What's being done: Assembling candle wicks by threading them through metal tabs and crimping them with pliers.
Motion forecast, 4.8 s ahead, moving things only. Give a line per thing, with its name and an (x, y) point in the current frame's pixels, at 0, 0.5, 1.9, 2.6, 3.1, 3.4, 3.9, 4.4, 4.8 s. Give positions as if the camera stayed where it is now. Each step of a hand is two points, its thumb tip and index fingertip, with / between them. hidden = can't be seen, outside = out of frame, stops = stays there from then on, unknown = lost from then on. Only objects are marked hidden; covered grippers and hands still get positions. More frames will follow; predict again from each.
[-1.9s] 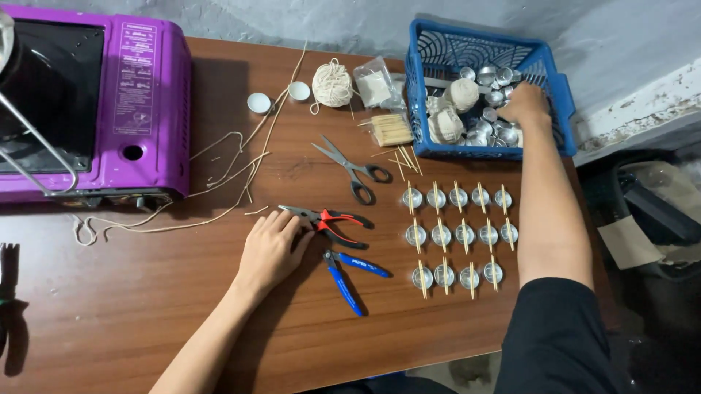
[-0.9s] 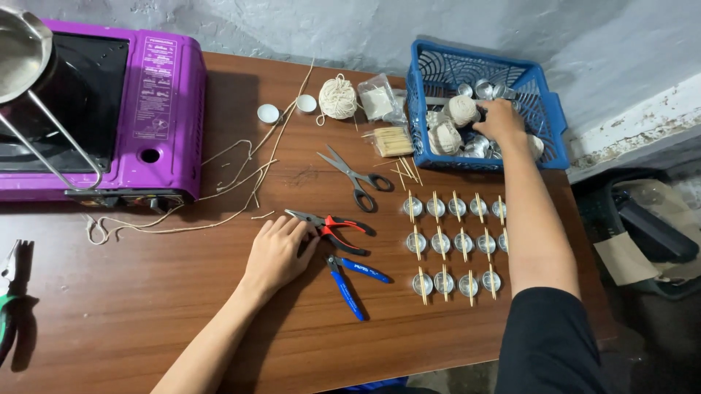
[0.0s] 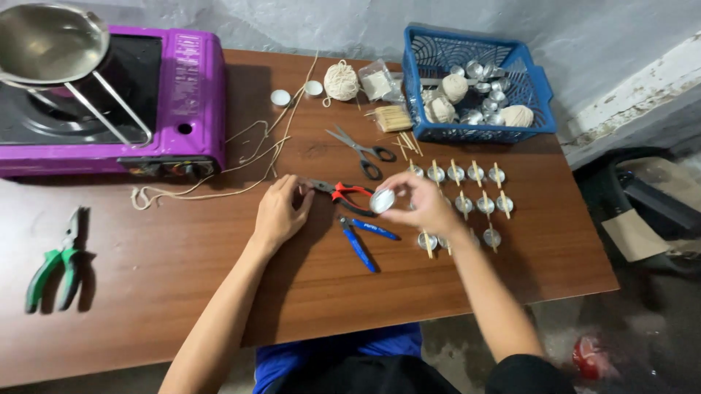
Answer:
small aluminium tealight cup: (382, 201) (330, 245) stops
blue-handled wire cutters: (360, 234) (360, 234) (360, 234) (360, 234) (360, 234) (360, 234) (370, 239) (362, 203) (354, 193)
left hand: (311, 196)/(307, 189) (297, 192)/(295, 171) (327, 159)/(325, 151) (327, 162)/(328, 161) (327, 161)/(330, 158) (329, 161)/(330, 158) (323, 158)/(318, 157) (322, 159)/(316, 164) (319, 160)/(313, 164)
right hand: (378, 218)/(384, 189) (328, 267)/(330, 224) (335, 158)/(331, 153) (341, 163)/(340, 159) (345, 171)/(350, 156) (363, 227)/(374, 208) (369, 261)/(389, 230) (379, 198)/(343, 214) (373, 188)/(335, 204)

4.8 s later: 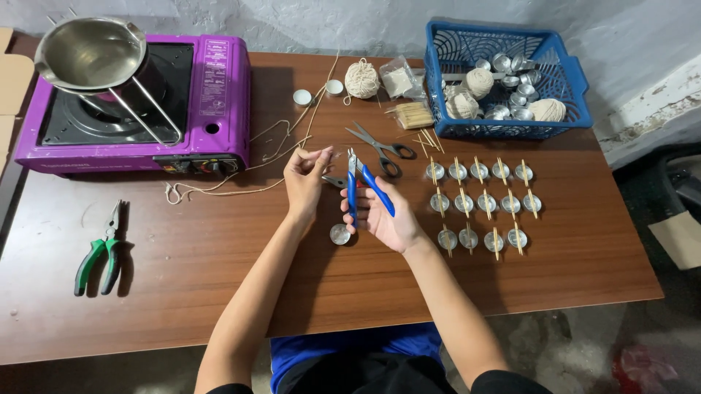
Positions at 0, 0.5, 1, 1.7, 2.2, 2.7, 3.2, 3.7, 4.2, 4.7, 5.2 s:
blue-handled wire cutters: (361, 182) (364, 180) (363, 182) (363, 181) (359, 188) (357, 191) (355, 191) (357, 189) (373, 181) (379, 213) (378, 229)
short thin metal wire: (335, 153) (338, 152) (337, 152) (338, 153) (336, 160) (336, 161) (334, 161) (336, 161) (316, 158) (315, 150) (316, 146)
left hand: (326, 151)/(321, 156) (330, 151)/(322, 157) (327, 151)/(321, 157) (327, 151)/(320, 156) (342, 161)/(341, 158) (340, 160)/(340, 159) (335, 160)/(338, 159) (340, 159)/(341, 158) (315, 159)/(315, 156) (309, 152)/(310, 147) (312, 150)/(310, 147)
right hand: (378, 175)/(343, 193) (376, 174)/(347, 188) (374, 175)/(347, 191) (374, 177)/(350, 193) (365, 185)/(353, 199) (361, 187)/(350, 202) (359, 187)/(350, 204) (360, 187)/(352, 202) (378, 182)/(368, 195) (377, 228)/(389, 209) (375, 244)/(391, 215)

